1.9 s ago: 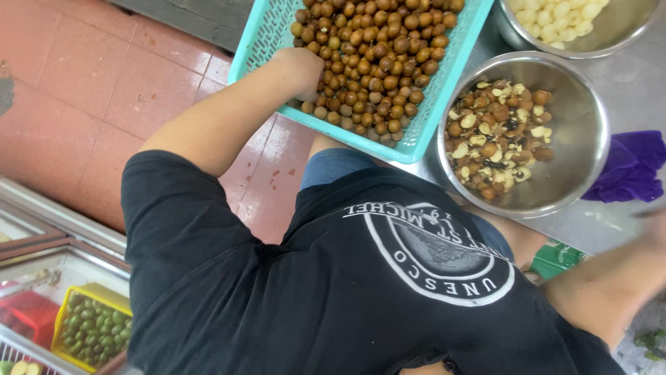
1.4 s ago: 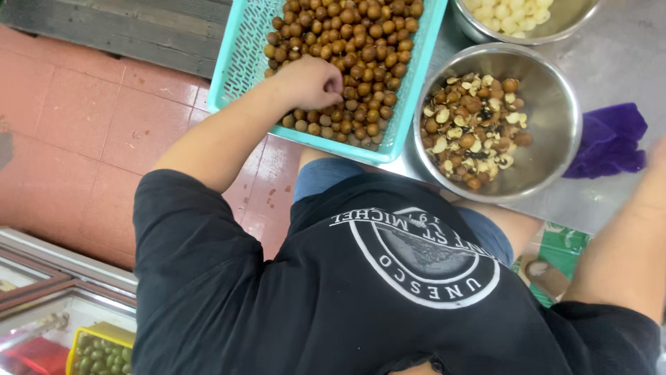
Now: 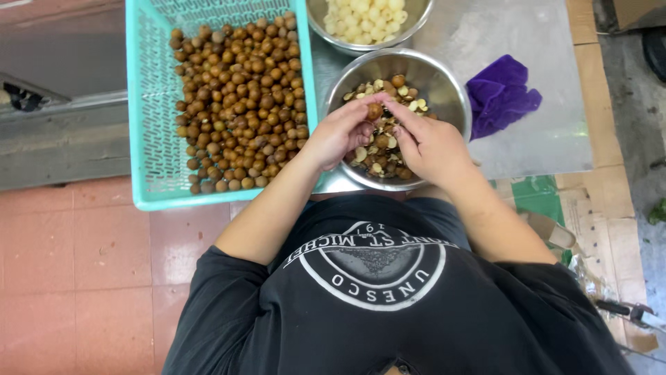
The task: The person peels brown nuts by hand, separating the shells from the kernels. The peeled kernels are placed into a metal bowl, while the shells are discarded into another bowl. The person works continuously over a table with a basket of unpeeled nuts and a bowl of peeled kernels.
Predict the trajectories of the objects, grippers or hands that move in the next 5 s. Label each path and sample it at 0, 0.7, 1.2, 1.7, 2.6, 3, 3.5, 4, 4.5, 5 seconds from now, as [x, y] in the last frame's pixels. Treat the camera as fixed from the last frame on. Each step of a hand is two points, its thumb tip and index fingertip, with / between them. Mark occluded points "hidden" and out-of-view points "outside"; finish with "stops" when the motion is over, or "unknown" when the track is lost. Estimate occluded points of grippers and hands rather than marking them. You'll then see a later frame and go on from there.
thin wooden pitting stick: hidden [454, 135] [437, 137] [425, 130] [406, 118] [424, 129] [432, 132] [441, 130] [409, 127] [415, 123]
round brown longan: [374, 110] [382, 113] [380, 116] [378, 119] [370, 95] [372, 99] [369, 120] [378, 116] stops
left hand: [365, 109]/[382, 98] [380, 115]/[392, 113] [377, 113]/[387, 109] [371, 112]/[380, 127] [370, 106]/[373, 81] [373, 105]/[376, 86] [369, 97]/[372, 130] [377, 109]/[382, 110] [378, 116]/[373, 133] [373, 113]/[378, 116]
right hand: [396, 132]/[386, 100] [402, 131]/[387, 105] [392, 124]/[384, 102] [394, 111]/[387, 102] [394, 113]/[389, 104] [390, 112]/[390, 102] [385, 127]/[389, 122] [394, 124]/[398, 121] [393, 132]/[392, 138] [398, 127]/[397, 129]

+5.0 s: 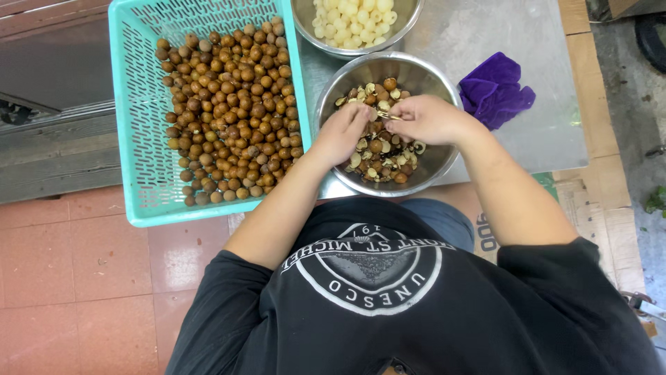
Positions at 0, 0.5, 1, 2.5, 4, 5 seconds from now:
thin wooden pitting stick: [406, 120] [418, 112] [400, 91] [421, 126] hidden [392, 210]
left hand: [364, 112]/[370, 114] [366, 116]/[372, 94] [358, 107]/[366, 93] [365, 115]/[367, 102] [361, 117]/[371, 113] [364, 110]/[361, 97]
right hand: [389, 125]/[389, 126] [380, 115]/[377, 105] [390, 92]/[391, 91] [381, 119]/[365, 98] [394, 108]/[383, 92] [400, 161]/[393, 176]

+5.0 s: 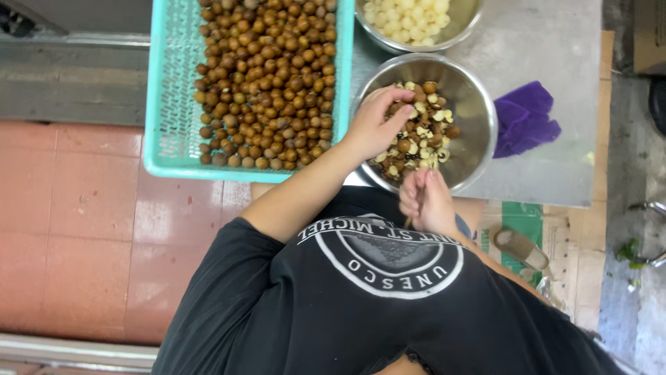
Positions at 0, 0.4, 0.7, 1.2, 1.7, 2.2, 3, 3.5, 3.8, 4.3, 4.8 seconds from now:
thin wooden pitting stick: [412, 214] [464, 165] [448, 173] [425, 146] [501, 149] [499, 150] [480, 147] [471, 145] [453, 135] [449, 135] [466, 152]
round brown longan: hidden hidden hidden [356, 53] [425, 109] [423, 115] [415, 118] [406, 92] [415, 105] [418, 107] [409, 117]
left hand: [410, 109]/[409, 95] [320, 50]/[328, 31] [314, 87]/[313, 74] [345, 55]/[356, 42] [414, 109]/[427, 100] [416, 116]/[426, 111] [409, 127]/[421, 115] [405, 108]/[410, 84] [410, 115]/[417, 93] [412, 115]/[420, 94] [404, 111]/[416, 113]
right hand: [432, 167]/[422, 181] [485, 144]/[461, 135] [456, 149]/[444, 130] [426, 149]/[419, 123] [446, 131]/[437, 96] [443, 134]/[436, 109] [441, 128]/[442, 112] [440, 125]/[443, 116] [441, 126]/[441, 117] [435, 124]/[436, 115] [428, 132]/[432, 126]

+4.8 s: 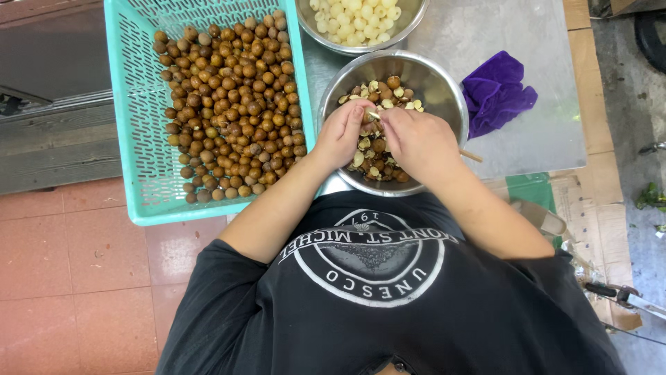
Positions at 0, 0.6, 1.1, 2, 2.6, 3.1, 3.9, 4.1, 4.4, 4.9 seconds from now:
thin wooden pitting stick: [425, 136] [432, 134] [430, 139] [397, 132] [397, 129] [409, 124] [393, 10] [374, 20] [373, 34] [391, 61]
round brown longan: [367, 114] [371, 118] [369, 131] [370, 125] hidden hidden [385, 140] [384, 132] [378, 127] [382, 123]
left hand: [361, 109]/[374, 108] [362, 112]/[368, 108] [367, 109]/[374, 131] [366, 110]/[364, 135] [372, 114]/[365, 126] [362, 105]/[368, 108] [384, 150]/[393, 131] [381, 144]/[389, 125] [378, 136]/[386, 118] [379, 125]/[387, 105]
right hand: [384, 124]/[387, 118] [383, 124]/[389, 121] [381, 135]/[389, 132] [382, 133]/[382, 140] [383, 127]/[387, 137] [394, 128]/[396, 128] [359, 36]/[356, 30] [355, 47]/[342, 44] [351, 59]/[345, 57] [392, 46]/[389, 41]

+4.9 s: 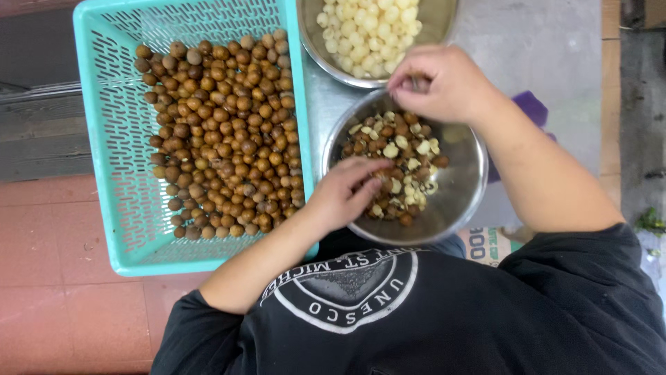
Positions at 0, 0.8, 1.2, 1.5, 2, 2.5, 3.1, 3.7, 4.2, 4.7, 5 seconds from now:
purple cloth: [529, 112] [529, 112] [529, 112] [529, 112] [529, 112] [529, 112] [529, 112] [529, 112] [516, 152] [495, 191] [495, 173]
thin wooden pitting stick: [394, 97] [437, 190] [422, 165] [429, 157] [442, 204] [435, 201] [424, 184] [508, 85] [565, 165] [460, 263] [478, 237]
round brown longan: [381, 184] [387, 178] [395, 168] [368, 130] [386, 158] [372, 166] [372, 150] hidden hidden hidden hidden
left hand: [378, 185]/[387, 164] [386, 185]/[392, 168] [386, 175]/[392, 158] [361, 143]/[370, 123] [381, 167]/[381, 141] [373, 168]/[367, 155] [368, 146]/[364, 139] [380, 160]/[381, 131] [412, 187]/[417, 145] [474, 168]/[488, 185] [490, 136]/[500, 149]
right hand: [396, 97]/[394, 91] [398, 185]/[400, 176] [410, 165]/[415, 161] [415, 161]/[420, 158] [401, 183]/[395, 148] [399, 191]/[379, 174] [393, 173]/[379, 159] [485, 81]/[501, 51] [541, 146]/[549, 148] [502, 215]/[484, 211] [480, 204]/[479, 200]

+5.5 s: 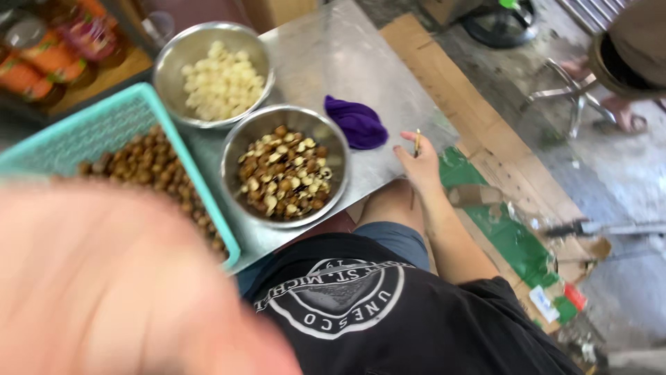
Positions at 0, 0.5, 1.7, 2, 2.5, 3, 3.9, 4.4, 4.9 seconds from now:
thin wooden pitting stick: [416, 161] [406, 152] [401, 160] [406, 163] [335, 162] [348, 177] [328, 159] [364, 154] [367, 154]
round brown longan: hidden hidden hidden hidden hidden hidden [274, 137] [295, 150] [298, 153]
left hand: [214, 184]/[130, 142] [89, 270]/[26, 260] unknown
right hand: [395, 149]/[403, 136] [383, 154]/[388, 135] [399, 140]/[384, 140] [399, 140]/[386, 142] [336, 162]/[320, 151] [350, 178]/[335, 165] [321, 158]/[305, 138] [318, 160]/[294, 143] [319, 162]/[298, 148]

